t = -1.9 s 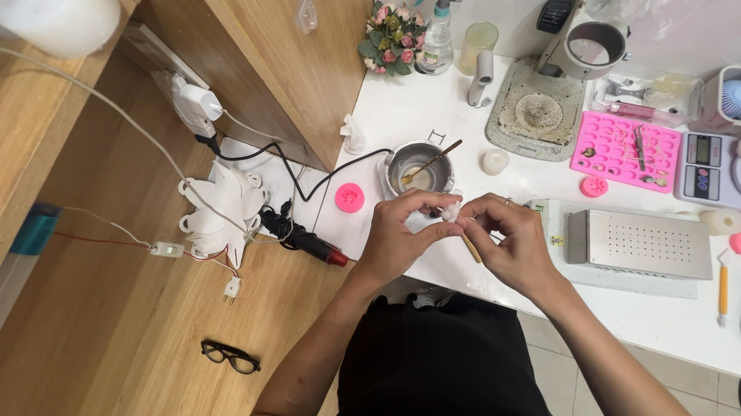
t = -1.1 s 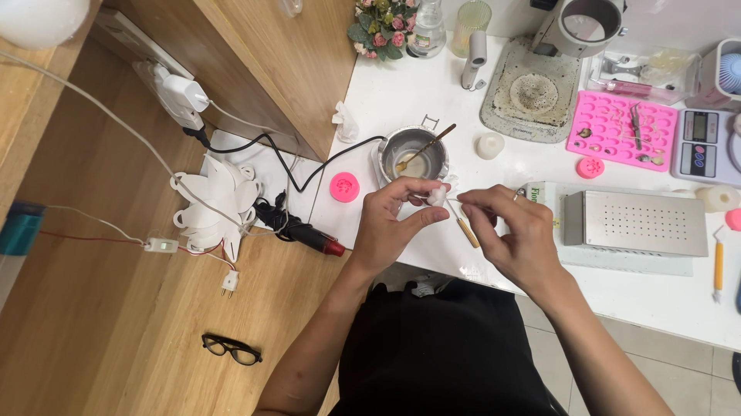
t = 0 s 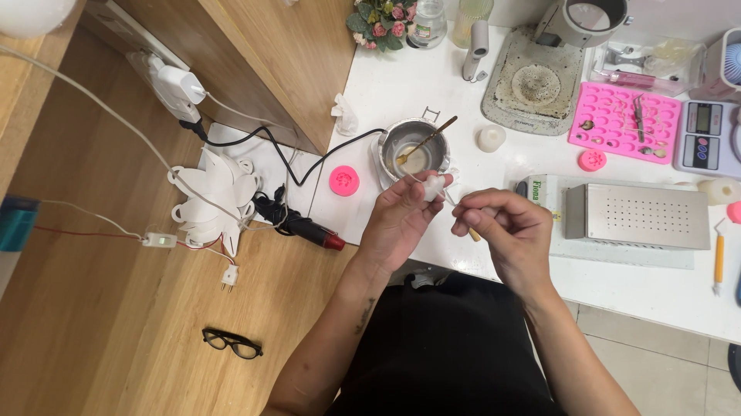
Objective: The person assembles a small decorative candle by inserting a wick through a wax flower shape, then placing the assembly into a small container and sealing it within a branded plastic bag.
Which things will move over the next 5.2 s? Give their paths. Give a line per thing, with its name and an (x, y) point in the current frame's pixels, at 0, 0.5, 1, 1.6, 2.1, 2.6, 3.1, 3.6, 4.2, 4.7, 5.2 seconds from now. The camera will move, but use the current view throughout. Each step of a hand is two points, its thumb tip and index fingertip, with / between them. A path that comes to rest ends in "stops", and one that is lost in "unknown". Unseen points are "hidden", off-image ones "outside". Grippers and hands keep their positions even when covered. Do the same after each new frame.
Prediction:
small white wax flower: (433, 186) (450, 191) (459, 212) (465, 205) (466, 209) (454, 209) (441, 202) (444, 207) (447, 209) (432, 213) (420, 212)
white candle wick with metal tab: (426, 185) (432, 188) (462, 206) (480, 178) (479, 181) (465, 184) (452, 170) (451, 171) (450, 172) (442, 186) (426, 171)
wooden-handled needle tool: (471, 230) (471, 230) (471, 230) (471, 230) (471, 230) (471, 230) (471, 230) (471, 230) (471, 230) (471, 230) (457, 204)
left hand: (415, 188)/(432, 175) (440, 198)/(446, 183) (448, 194)/(466, 208) (452, 196)/(474, 192) (462, 220)/(477, 197) (450, 218)/(462, 199) (439, 212)/(446, 194) (442, 217)/(450, 199) (444, 219)/(454, 203) (434, 221)/(440, 204) (423, 219)/(427, 204)
right hand: (467, 215)/(463, 204) (456, 206)/(455, 203) (468, 178)/(460, 182) (504, 151)/(495, 164) (496, 151)/(488, 166) (482, 159)/(479, 174) (461, 180)/(447, 184) (460, 180)/(445, 186) (461, 181)/(448, 186) (470, 172)/(457, 171) (464, 217)/(466, 211)

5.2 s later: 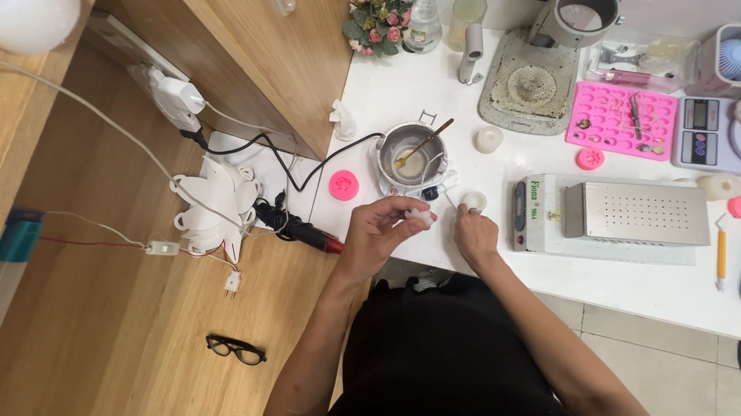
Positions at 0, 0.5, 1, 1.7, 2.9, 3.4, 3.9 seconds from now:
white candle wick with metal tab: (425, 176) hidden hidden hidden (461, 221) (457, 225) (470, 155)
wooden-handled needle tool: (456, 208) (482, 204) (483, 210) (485, 201) (506, 235) (506, 237) hidden
left hand: (422, 223)/(426, 209) (419, 225)/(422, 219) (436, 239)/(438, 231) (421, 215)/(432, 205) (450, 219)/(453, 209) (452, 220)/(450, 208) (443, 163)/(454, 153)
right hand: (463, 221)/(465, 215) (488, 215)/(472, 206) (478, 191)/(460, 168) (488, 209)/(470, 191) (507, 242)/(476, 231) (517, 235)/(466, 233) (508, 199)/(482, 158)

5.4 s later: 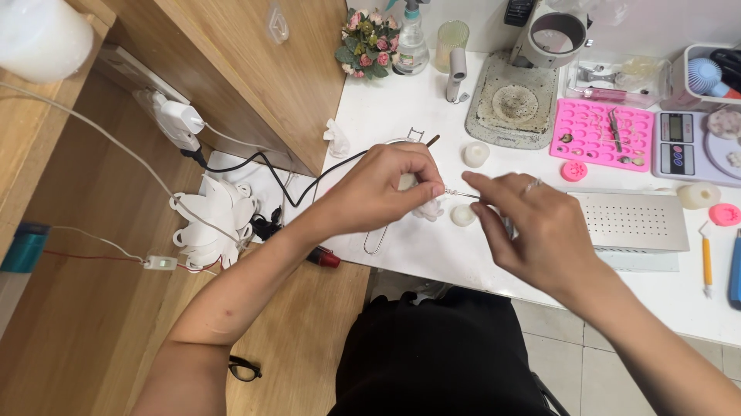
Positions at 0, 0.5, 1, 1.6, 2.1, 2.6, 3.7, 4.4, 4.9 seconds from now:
small white wax flower: (428, 209) (435, 207) (435, 201) (441, 197) (438, 215) (452, 179) (389, 231) (357, 311) (369, 300)
white candle wick with metal tab: (445, 192) (443, 194) (441, 191) (445, 189) hidden hidden hidden (348, 303) (337, 308)
wooden-handled needle tool: (477, 198) (470, 197) (514, 199) (513, 204) (512, 207) (495, 192) hidden hidden hidden
left hand: (440, 190)/(432, 193) (437, 197)/(433, 195) (436, 188)/(433, 189) (442, 193)/(435, 190) (442, 204)/(431, 204) (447, 200)/(452, 155) (396, 242)/(388, 216) (366, 314)/(350, 303) (378, 334)/(358, 320)
right hand: (478, 208)/(468, 178) (462, 201)/(465, 194) (468, 193)/(458, 187) (465, 197)/(458, 189) (463, 212)/(456, 201) (484, 194)/(477, 183) (480, 157)/(479, 158) (439, 203)/(438, 186) (384, 277)/(362, 271)

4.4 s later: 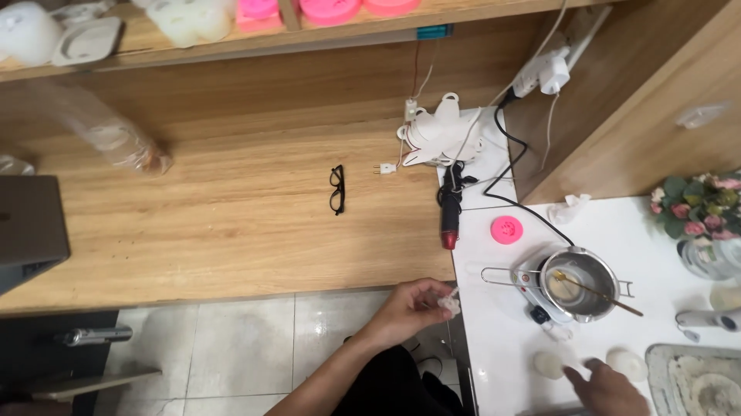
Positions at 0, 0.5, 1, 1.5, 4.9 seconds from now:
small white wax flower: (449, 305) (457, 315) (418, 286) (423, 310) hidden
white candle wick with metal tab: (454, 295) (440, 286) (427, 278) (433, 306) hidden
left hand: (450, 314)/(452, 297) (447, 329)/(450, 307) (358, 266)/(351, 263) (366, 243)/(377, 240) outside
right hand: (563, 372)/(581, 368) (474, 325)/(470, 302) (424, 293)/(424, 278) (426, 316)/(430, 307) unknown

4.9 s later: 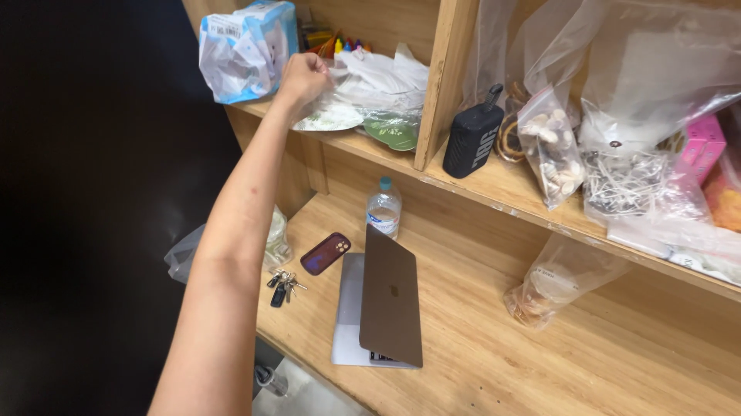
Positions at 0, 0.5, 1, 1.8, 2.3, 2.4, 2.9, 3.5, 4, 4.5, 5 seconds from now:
small printed plastic bag: hidden (416, 92) (431, 149) (580, 375) (614, 412) (641, 408) outside outside outside outside outside
left hand: (329, 78)/(324, 77) (425, 113)/(418, 98) (414, 147)/(413, 150) (578, 344)/(560, 352) (596, 386)/(597, 380) (610, 400)/(603, 364) outside outside outside outside outside

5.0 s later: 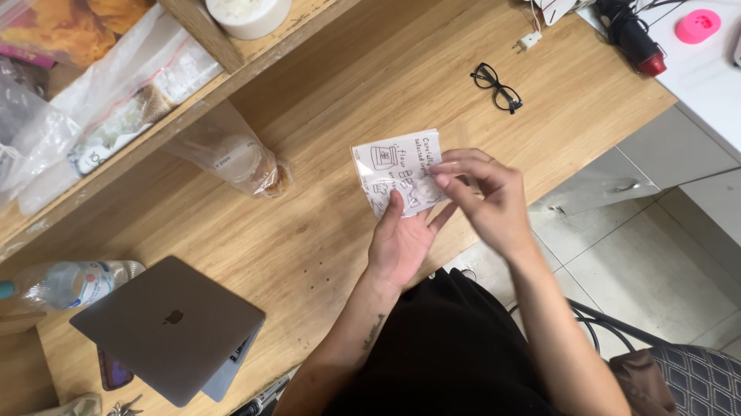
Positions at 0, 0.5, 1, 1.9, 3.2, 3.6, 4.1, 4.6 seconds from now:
small white wax flower: (424, 191) (449, 215) (475, 236) hidden hidden hidden hidden hidden
small printed plastic bag: (402, 173) (440, 202) (475, 223) (566, 213) (622, 109) (626, 108) stops
left hand: (391, 193)/(415, 165) (433, 187)/(433, 160) (483, 187)/(478, 186) (575, 192)/(571, 193) (625, 87)/(636, 100) (632, 86)/(641, 100) (649, 97)/(652, 110) (654, 101)/(651, 114)
right hand: (440, 180)/(436, 167) (469, 201)/(458, 192) (496, 191)/(489, 186) (647, 222)/(636, 230) (605, 240)/(603, 242) (600, 238)/(602, 239) (594, 241)/(593, 231) (581, 237)/(582, 227)

